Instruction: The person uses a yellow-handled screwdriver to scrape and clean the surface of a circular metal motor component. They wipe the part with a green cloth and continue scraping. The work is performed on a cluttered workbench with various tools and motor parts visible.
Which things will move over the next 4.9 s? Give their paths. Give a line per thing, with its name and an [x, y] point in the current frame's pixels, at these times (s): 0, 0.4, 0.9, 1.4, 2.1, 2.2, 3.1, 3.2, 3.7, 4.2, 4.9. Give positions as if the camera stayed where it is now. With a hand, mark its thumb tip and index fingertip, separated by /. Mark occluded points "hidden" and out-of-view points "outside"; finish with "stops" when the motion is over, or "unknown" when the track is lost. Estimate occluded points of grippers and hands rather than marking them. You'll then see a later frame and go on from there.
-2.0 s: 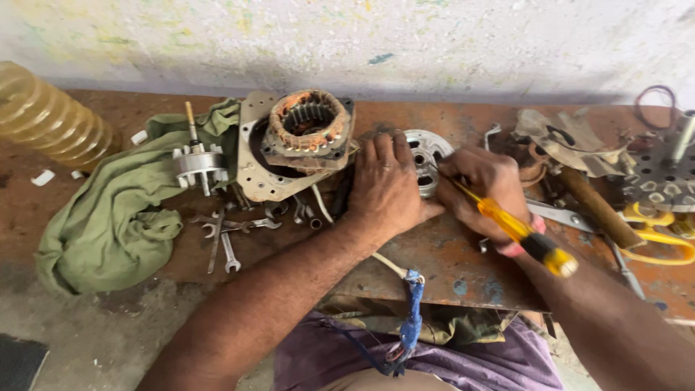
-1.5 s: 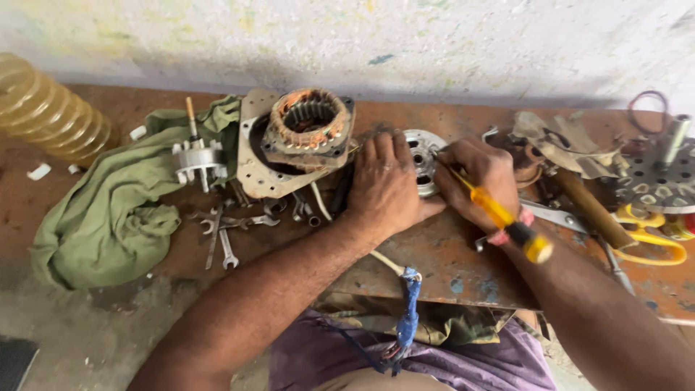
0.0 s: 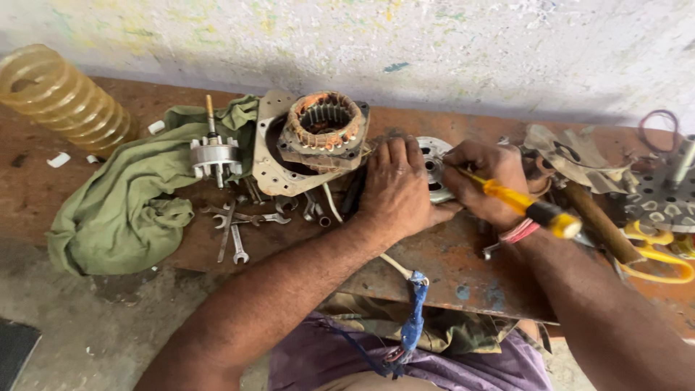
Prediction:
yellow-handled screwdriver: [510, 198] [507, 186] [502, 196] [524, 197] [517, 180] [517, 188] [516, 201] [530, 215] [523, 181] [536, 189] [573, 221]
left hand: [452, 213]/[403, 137] [454, 208]/[407, 133] [453, 211]/[405, 135] [452, 210]/[404, 138] [454, 207]/[408, 136] [453, 209]/[408, 140] [453, 211]/[405, 137] [450, 213]/[402, 142] [457, 210]/[406, 139] [454, 207]/[405, 134] [447, 217]/[428, 129]
right hand: [443, 167]/[448, 160] [445, 161]/[450, 156] [444, 163]/[449, 156] [444, 164]/[447, 157] [448, 163]/[452, 154] [445, 167]/[451, 161] [449, 177]/[452, 169] [447, 172]/[452, 165] [449, 168]/[455, 163] [449, 167]/[453, 160] [501, 144]/[507, 148]

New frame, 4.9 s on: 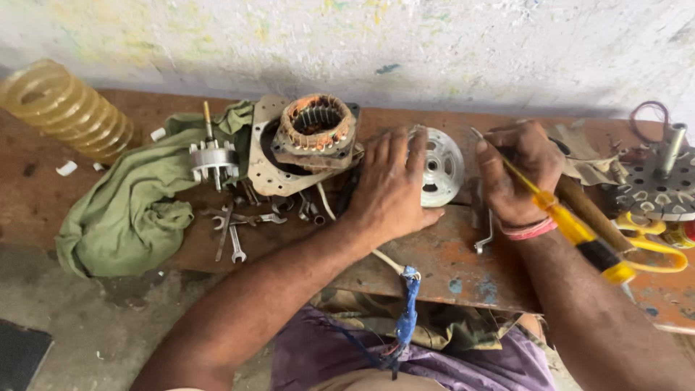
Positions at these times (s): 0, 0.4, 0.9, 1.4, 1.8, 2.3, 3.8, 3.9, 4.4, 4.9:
yellow-handled screwdriver: [557, 213] [567, 214] [574, 204] [547, 207] [553, 222] [536, 229] [528, 227] [545, 216] [512, 210] [501, 212]
round silver motor end cover: [431, 166] [438, 144] [429, 159] [428, 173] [424, 166] [422, 170] stops
left hand: [440, 214]/[417, 129] [424, 178]/[455, 138] [446, 207]/[417, 118] [442, 226]/[418, 135] [441, 208]/[416, 131] [434, 218]/[419, 139] [432, 220]/[410, 136] [433, 219]/[411, 134] [430, 216]/[408, 129] [431, 220]/[404, 129]
right hand: [485, 141]/[491, 145] [507, 138]/[512, 140] [512, 135]/[513, 145] [475, 162]/[479, 157] [470, 188]/[473, 185] [462, 197]/[463, 189] [451, 199]/[453, 198] [463, 179]/[462, 176] [448, 183]/[448, 177] [428, 184]/[430, 179]

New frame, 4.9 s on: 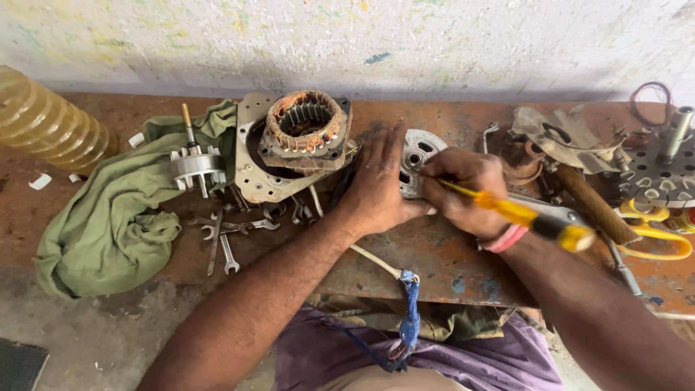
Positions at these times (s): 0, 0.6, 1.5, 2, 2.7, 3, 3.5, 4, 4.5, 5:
yellow-handled screwdriver: [505, 207] [513, 181] [521, 201] [505, 192] [522, 197] [524, 189] [559, 201] [547, 179] [525, 200] [507, 223]
left hand: [431, 216]/[399, 122] [431, 213]/[401, 123] [431, 215]/[402, 125] [434, 215]/[401, 124] [430, 215]/[397, 122] [433, 215]/[400, 120] [430, 208]/[399, 120] [419, 194]/[405, 199] [433, 215]/[398, 123] [427, 208]/[389, 135]
right hand: [427, 180]/[429, 175] [423, 180]/[428, 172] [424, 179]/[431, 173] [424, 178]/[431, 173] [424, 174]/[432, 173] [428, 175]/[436, 172] [452, 167]/[459, 167] [456, 197]/[448, 193] [450, 182]/[446, 183] [447, 185]/[444, 176]

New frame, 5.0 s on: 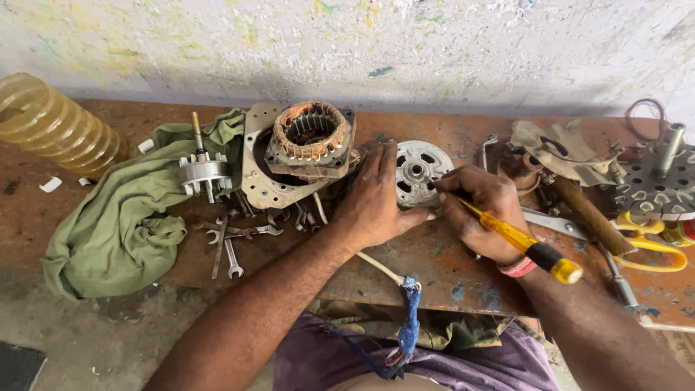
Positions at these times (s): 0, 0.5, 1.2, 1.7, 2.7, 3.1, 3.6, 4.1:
yellow-handled screwdriver: [504, 230] [504, 203] [514, 206] [495, 213] [504, 205] [522, 207] [533, 202] [538, 186]
left hand: [425, 215]/[389, 143] [426, 215]/[385, 140] [426, 213]/[385, 139] [424, 214]/[385, 142] [426, 215]/[387, 140] [440, 214]/[387, 135] [410, 225]/[426, 131] [428, 228]/[408, 130]
right hand: [445, 192]/[443, 183] [440, 186]/[437, 177] [441, 185]/[437, 177] [446, 188]/[440, 176] [441, 179]/[436, 171] [444, 176]/[439, 169] [451, 180]/[459, 177] [454, 175]/[458, 177]

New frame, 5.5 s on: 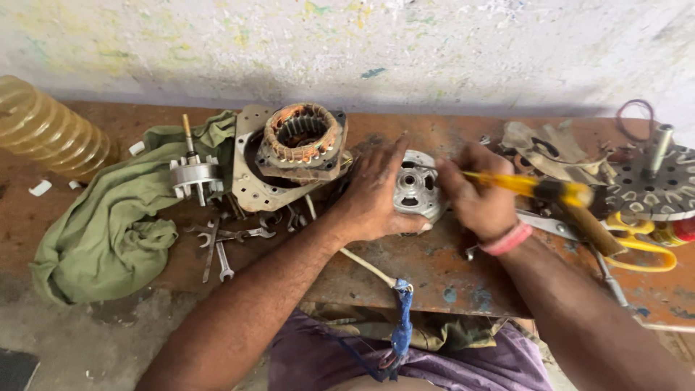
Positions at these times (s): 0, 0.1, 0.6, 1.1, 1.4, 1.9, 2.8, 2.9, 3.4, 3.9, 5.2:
yellow-handled screwdriver: [508, 184] [491, 189] [510, 248] [462, 268] [418, 260] stops
metal rotor with shaft: [194, 174] [194, 174] [194, 174] [198, 176] [201, 173] [293, 168] [271, 157] [222, 154] hidden hidden [206, 177]
green cloth: [109, 222] [109, 222] [109, 222] [109, 222] [109, 222] [109, 222] outside outside [62, 260] [125, 272] [481, 325]
left hand: [424, 232]/[402, 138] [424, 232]/[400, 139] [425, 230]/[409, 149] [218, 193]/[177, 152] [216, 198]/[185, 161] [303, 195]/[270, 144] [105, 184]/[99, 165] [102, 198]/[95, 180] [16, 241]/[16, 225] [96, 243]/[96, 218] [422, 221]/[402, 168]
right hand: [442, 167]/[453, 181] [435, 173]/[449, 185] [466, 172]/[470, 177] [480, 211]/[466, 193] [479, 205]/[468, 184] [302, 222]/[309, 137] [250, 179]/[267, 129] [209, 182]/[229, 127] [195, 189]/[202, 166] [182, 207]/[186, 166] [490, 151]/[486, 144]

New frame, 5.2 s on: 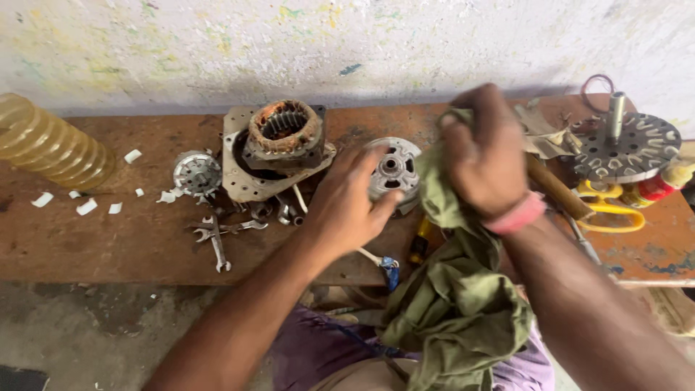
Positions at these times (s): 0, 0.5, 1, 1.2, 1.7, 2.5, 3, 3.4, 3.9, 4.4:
green cloth: [462, 288] [448, 302] [438, 291] [433, 294] [427, 287] [432, 271] [434, 283] [434, 261] [442, 255] [444, 280]
left hand: [404, 199]/[382, 150] [403, 213]/[374, 136] [407, 214]/[373, 136] [400, 213]/[374, 136] [409, 210]/[373, 132] [409, 217]/[374, 136] [404, 212]/[377, 135] [412, 214]/[374, 135] [410, 211]/[373, 135] [391, 200]/[373, 130]
right hand: [462, 127]/[457, 121] [417, 191]/[404, 175] [401, 153]/[393, 150] [418, 185]/[409, 178] [408, 156]/[394, 148] [413, 165]/[410, 159] [421, 186]/[417, 184] [401, 148]/[395, 143] [414, 145]/[405, 142] [428, 189]/[411, 185]

